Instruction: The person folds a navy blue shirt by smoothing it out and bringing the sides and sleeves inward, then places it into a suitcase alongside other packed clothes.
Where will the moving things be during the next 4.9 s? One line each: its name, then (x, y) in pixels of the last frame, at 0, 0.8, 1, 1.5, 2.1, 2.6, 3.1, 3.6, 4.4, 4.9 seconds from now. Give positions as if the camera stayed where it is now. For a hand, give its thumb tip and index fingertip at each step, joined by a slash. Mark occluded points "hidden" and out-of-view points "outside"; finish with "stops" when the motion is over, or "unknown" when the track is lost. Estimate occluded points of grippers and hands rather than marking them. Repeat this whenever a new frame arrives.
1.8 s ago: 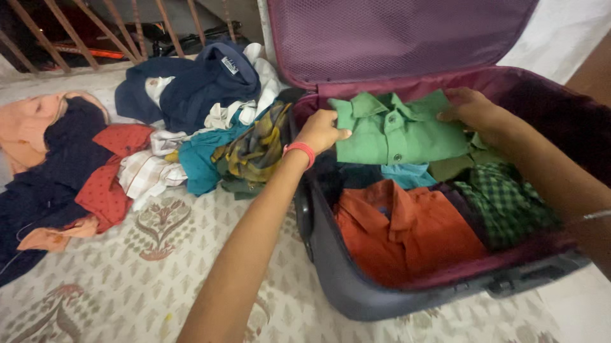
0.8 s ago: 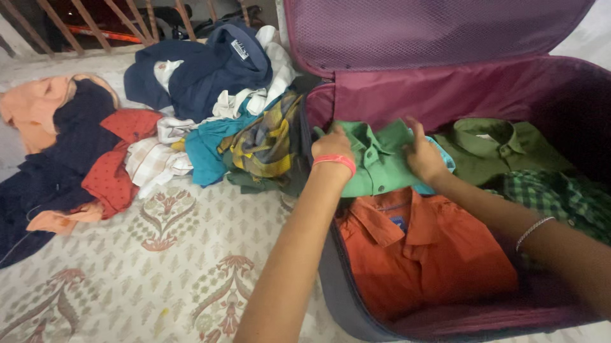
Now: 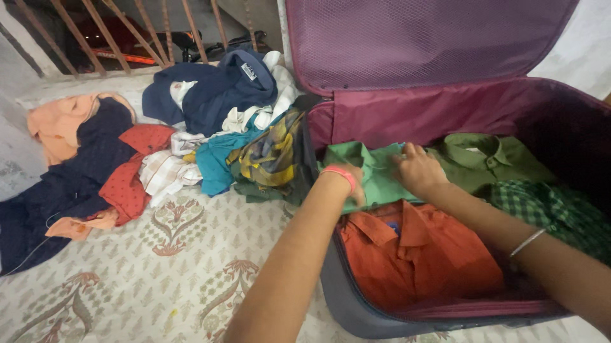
light green collared shirt: (375, 174) (368, 172) (368, 178) (375, 187) (369, 190) stops
navy blue shirt with white collar label: (214, 92) (214, 92) (214, 92) (214, 92) (214, 92) (214, 92) (214, 92) (214, 92) (145, 115) (106, 208)
left hand: (353, 195)/(352, 181) (365, 206)/(358, 196) (368, 192)/(366, 184) (367, 188)/(363, 155) (343, 197)/(337, 153) (200, 240)/(184, 202) (159, 248)/(141, 215) (184, 197)/(170, 163) (207, 179)/(190, 155) (103, 238)/(101, 221)
right hand: (393, 174)/(392, 154) (382, 212)/(377, 204) (380, 199)/(373, 189) (368, 182)/(370, 147) (335, 194)/(346, 150) (183, 245)/(183, 201) (155, 245)/(135, 209) (209, 136)/(196, 104) (137, 175)/(123, 155) (103, 260)/(74, 210)

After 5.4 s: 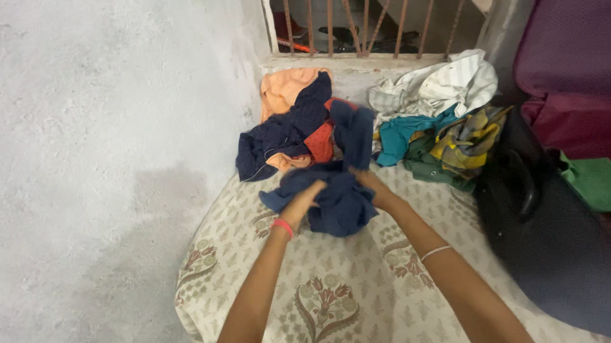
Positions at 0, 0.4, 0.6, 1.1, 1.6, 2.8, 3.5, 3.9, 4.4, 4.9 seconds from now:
navy blue shirt with white collar label: (332, 195) (351, 221) (381, 224) (383, 221) (383, 200) (378, 188) (387, 201) (388, 201) (397, 202) (391, 200)
left hand: (319, 184)/(329, 183) (316, 155)/(323, 177) (325, 170)/(320, 181) (303, 196)/(297, 191) (290, 166)/(289, 166) (286, 191)/(291, 184) (287, 190)/(285, 184) (309, 183)/(311, 170) (338, 194)/(338, 188) (321, 186)/(320, 182)
right hand: (353, 189)/(348, 176) (400, 177)/(405, 192) (430, 177)/(441, 173) (369, 256)/(363, 230) (407, 201)/(390, 176) (406, 138)/(406, 138) (408, 163)/(408, 156) (379, 161)/(381, 158) (356, 201)/(356, 191) (350, 197)/(351, 190)

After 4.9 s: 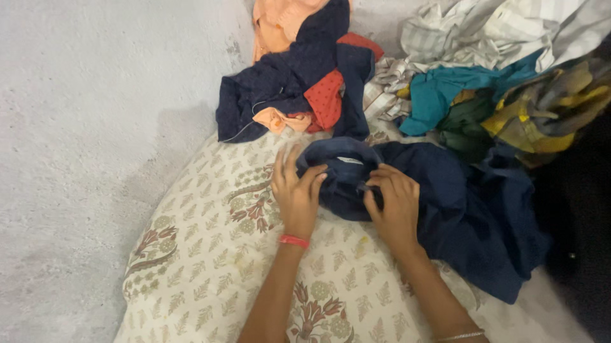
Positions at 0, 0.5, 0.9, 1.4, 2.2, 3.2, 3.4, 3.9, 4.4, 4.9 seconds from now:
navy blue shirt with white collar label: (430, 205) (430, 210) (434, 210) (431, 210) (432, 210) (435, 212) (435, 211) (439, 214) (430, 209) (414, 195)
left hand: (326, 174)/(325, 166) (337, 185)/(333, 185) (332, 180)/(329, 181) (339, 182)/(332, 187) (340, 192)/(341, 186) (346, 200)/(341, 189) (347, 198)/(339, 189) (342, 192)/(334, 186) (309, 167)/(299, 166) (316, 152)/(309, 149)
right hand: (367, 192)/(370, 182) (338, 211)/(340, 202) (346, 197)/(349, 188) (345, 194)/(348, 182) (352, 193)/(351, 185) (354, 191)/(356, 186) (355, 191)/(356, 186) (352, 194)/(359, 179) (359, 219)/(363, 197) (405, 200)/(403, 201)

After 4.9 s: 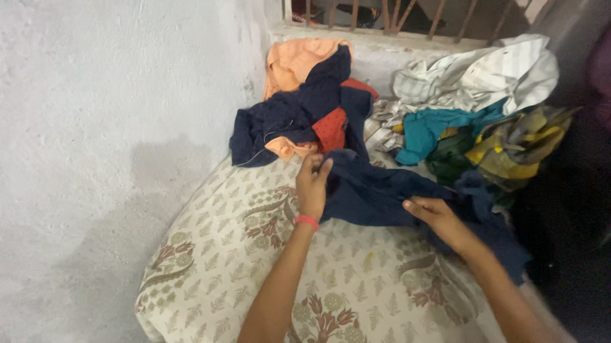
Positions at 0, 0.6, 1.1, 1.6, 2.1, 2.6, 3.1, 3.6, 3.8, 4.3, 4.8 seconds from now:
navy blue shirt with white collar label: (415, 200) (429, 206) (426, 200) (431, 210) (434, 209) (432, 212) stops
left hand: (331, 161)/(324, 159) (333, 160)/(327, 161) (329, 159)/(323, 160) (334, 163)/(324, 158) (357, 185)/(347, 183) (353, 190)/(349, 187) (355, 191)/(354, 180) (360, 192)/(357, 189) (361, 192)/(358, 188) (360, 191)/(351, 187) (360, 189)/(346, 181)
right hand: (407, 206)/(405, 208) (395, 225)/(400, 220) (401, 225)/(402, 217) (369, 186)/(370, 181) (372, 183)/(377, 180) (387, 187)/(375, 169) (370, 186)/(368, 177) (369, 189)/(373, 182) (368, 189)/(372, 183) (366, 194)/(365, 184) (364, 194)/(368, 185)

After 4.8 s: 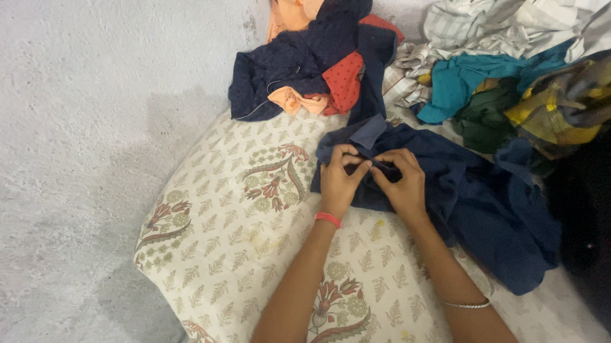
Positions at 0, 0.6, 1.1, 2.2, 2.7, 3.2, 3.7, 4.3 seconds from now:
navy blue shirt with white collar label: (449, 195) (449, 193) (449, 193) (457, 192) (444, 169) (437, 173) (445, 173) (441, 176)
left hand: (369, 163)/(354, 153) (371, 166)/(375, 150) (371, 167)/(373, 153) (353, 141)/(345, 138) (325, 106)/(320, 103) (329, 115)/(321, 110) (381, 160)/(379, 158) (379, 162)/(376, 162)
right hand: (374, 169)/(379, 159) (377, 167)/(379, 157) (379, 166)/(384, 161) (391, 164)/(391, 156) (397, 157)/(396, 145) (394, 155)/(398, 148) (392, 155)/(395, 149) (387, 159)/(391, 154)

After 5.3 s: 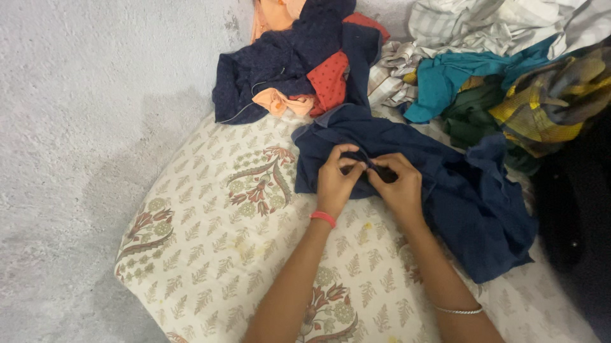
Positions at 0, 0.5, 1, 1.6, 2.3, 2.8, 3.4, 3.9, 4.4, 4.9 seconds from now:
navy blue shirt with white collar label: (430, 181) (431, 183) (430, 183) (430, 185) (406, 180) (400, 182) (367, 170) (356, 165) (367, 182) (358, 173)
left hand: (363, 164)/(356, 150) (364, 166)/(368, 152) (366, 165)/(369, 155) (360, 160)/(363, 154) (362, 159)/(364, 154) (346, 149)/(347, 124) (301, 118)/(322, 94) (393, 213)/(394, 189) (377, 222)/(371, 222) (380, 194)/(373, 188)
right hand: (369, 172)/(374, 161) (371, 170)/(374, 160) (371, 170)/(376, 164) (390, 184)/(392, 174) (461, 181)/(449, 177) (476, 199)/(486, 179) (465, 215)/(450, 178) (449, 207)/(456, 186) (465, 208)/(458, 186) (398, 168)/(400, 154)

